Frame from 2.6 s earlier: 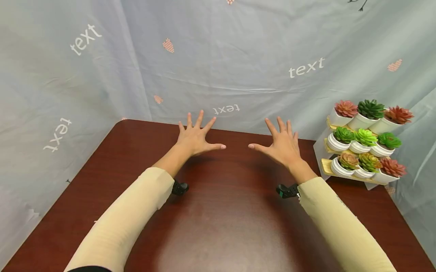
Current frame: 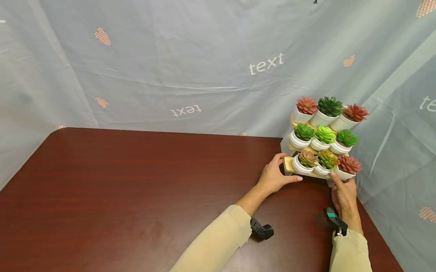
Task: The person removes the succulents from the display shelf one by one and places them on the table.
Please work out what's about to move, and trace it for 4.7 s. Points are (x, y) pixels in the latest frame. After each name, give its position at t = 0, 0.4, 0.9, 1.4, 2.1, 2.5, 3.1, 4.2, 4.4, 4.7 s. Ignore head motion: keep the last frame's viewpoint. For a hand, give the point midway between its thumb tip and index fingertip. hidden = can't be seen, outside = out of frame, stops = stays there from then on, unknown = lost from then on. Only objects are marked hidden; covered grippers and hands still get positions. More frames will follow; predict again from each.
orange-brown succulent in round white pot: (305, 162) (305, 162) (305, 162) (304, 162) (302, 161) (301, 160) (299, 160) (297, 160) stops

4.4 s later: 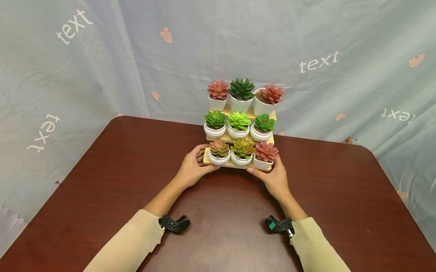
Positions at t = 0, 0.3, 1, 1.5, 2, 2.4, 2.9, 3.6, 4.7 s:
red succulent in square white pot: (265, 156) (265, 156) (265, 156) (264, 155) (265, 156) (267, 155) (277, 154) (300, 152) (294, 147)
left hand: (206, 155) (206, 155) (206, 155) (206, 155) (200, 158) stops
right hand: (246, 158) (247, 159) (257, 162) (260, 162) (256, 157) (254, 157) (265, 155) (287, 151) (265, 156)

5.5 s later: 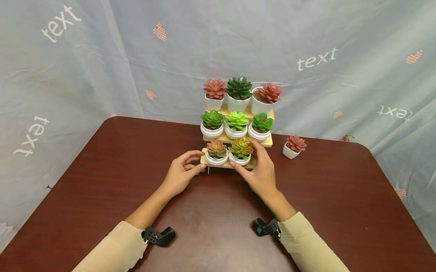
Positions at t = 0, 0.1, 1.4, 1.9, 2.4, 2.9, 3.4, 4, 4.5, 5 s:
yellow-green succulent in round white pot: (240, 152) (241, 151) (315, 154) (315, 157) (313, 153) (306, 145) stops
right hand: (231, 150) (231, 150) (307, 149) (307, 152) (303, 149) (296, 143) (306, 139) (264, 129) (217, 140) (203, 150)

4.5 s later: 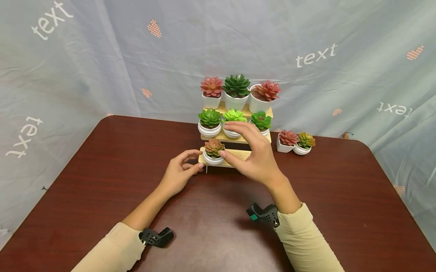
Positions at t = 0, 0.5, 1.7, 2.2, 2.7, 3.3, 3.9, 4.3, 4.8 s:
orange-brown succulent in round white pot: (214, 152) (214, 152) (221, 154) (237, 145) (276, 127) (321, 120) (328, 126) (329, 130) (328, 135)
right hand: (214, 140) (200, 150) (205, 154) (223, 144) (264, 126) (309, 117) (315, 122) (316, 126) (314, 131)

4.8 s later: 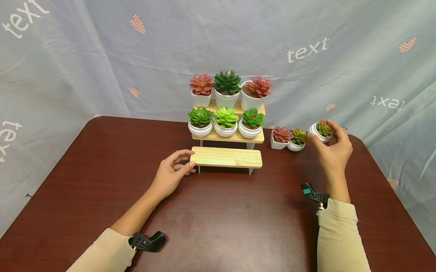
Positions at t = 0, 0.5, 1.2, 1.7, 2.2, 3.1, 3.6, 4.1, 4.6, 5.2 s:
orange-brown succulent in round white pot: (322, 131) (321, 137) (318, 145) stops
right hand: (307, 127) (307, 133) (306, 141) (303, 142) (303, 142) (316, 106) (287, 89) (259, 101) (245, 111) (238, 120)

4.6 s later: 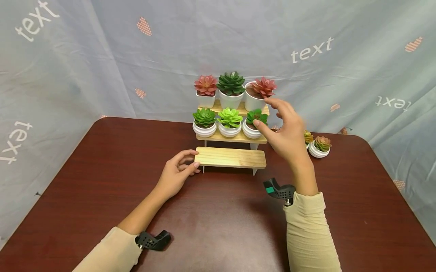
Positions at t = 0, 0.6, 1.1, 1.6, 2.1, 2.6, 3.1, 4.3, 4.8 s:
green succulent with red center in round white pot: (255, 124) (255, 124) (255, 124) (256, 127) (258, 127) (261, 128) (264, 127) (268, 127) (282, 128)
right hand: (249, 111) (242, 121) (240, 124) (239, 125) (240, 126) (244, 124) (247, 124) (252, 123) (265, 123)

